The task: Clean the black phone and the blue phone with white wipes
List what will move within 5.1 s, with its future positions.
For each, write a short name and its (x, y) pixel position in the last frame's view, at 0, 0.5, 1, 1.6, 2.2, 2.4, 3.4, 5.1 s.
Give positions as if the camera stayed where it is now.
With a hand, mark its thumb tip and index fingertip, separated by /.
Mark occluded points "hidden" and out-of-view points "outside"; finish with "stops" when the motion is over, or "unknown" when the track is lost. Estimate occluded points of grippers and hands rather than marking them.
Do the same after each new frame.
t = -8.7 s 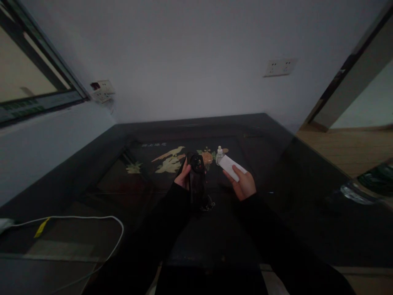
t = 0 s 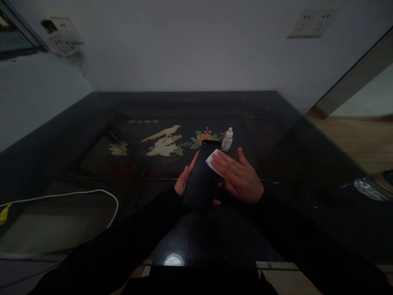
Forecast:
dark blue phone: (203, 178) (203, 176) (205, 178) (205, 180) (205, 177) (205, 175) (197, 168) hidden
white wipe: (217, 163) (222, 158) (224, 156) (215, 163) (200, 185) (204, 175) (241, 158) (205, 173)
left hand: (189, 164)/(199, 154) (191, 168)/(199, 156) (192, 169)/(201, 156) (192, 164)/(203, 155) (187, 159)/(199, 153) (187, 159)/(197, 153) (181, 159)/(188, 146) unknown
right hand: (224, 180)/(209, 165) (230, 174)/(216, 158) (231, 170)/(217, 154) (223, 178)/(208, 163) (211, 198)/(193, 185) (213, 187)/(196, 175) (247, 157)/(239, 149) (214, 185)/(196, 172)

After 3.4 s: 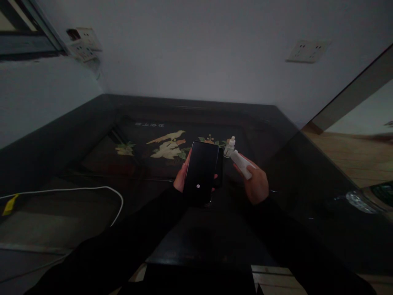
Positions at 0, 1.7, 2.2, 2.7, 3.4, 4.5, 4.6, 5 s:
dark blue phone: (201, 172) hidden (207, 188) (206, 187) (203, 180) (196, 179) (194, 177) (193, 173)
white wipe: (242, 165) (209, 177) (205, 181) (214, 167) (197, 187) (189, 194) (186, 191) (202, 195)
right hand: (247, 165)/(240, 157) (216, 188)/(201, 175) (215, 189)/(199, 177) (220, 181)/(206, 168) (204, 199)/(187, 188) (199, 205)/(184, 196) (197, 202)/(181, 193) (212, 204)/(197, 197)

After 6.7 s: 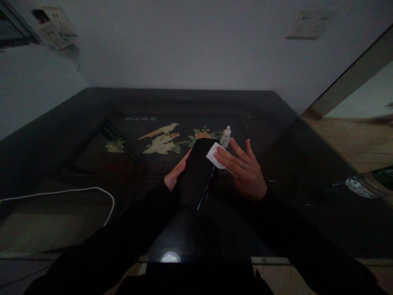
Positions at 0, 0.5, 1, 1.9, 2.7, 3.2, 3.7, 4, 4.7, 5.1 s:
dark blue phone: (196, 175) (195, 171) (198, 179) (201, 185) (205, 202) (202, 195) (201, 182) (196, 170) (200, 167) (196, 174)
white wipe: (218, 157) (207, 170) (224, 157) (225, 161) (225, 171) (227, 163) (224, 157) (232, 160) (224, 167) (209, 176)
left hand: (189, 163)/(194, 148) (182, 160)/(188, 148) (191, 166)/(197, 154) (195, 170)/(201, 158) (205, 185)/(213, 177) (202, 177)/(206, 162) (194, 167)/(198, 155) (187, 159)/(188, 147) (191, 164)/(185, 148) (194, 170)/(203, 163)
right hand: (231, 164)/(217, 153) (219, 178)/(203, 171) (232, 165)/(221, 150) (231, 166)/(218, 155) (226, 169)/(215, 172) (234, 164)/(221, 161) (232, 170)/(222, 154) (238, 161)/(227, 148) (225, 163)/(219, 159) (212, 183)/(203, 172)

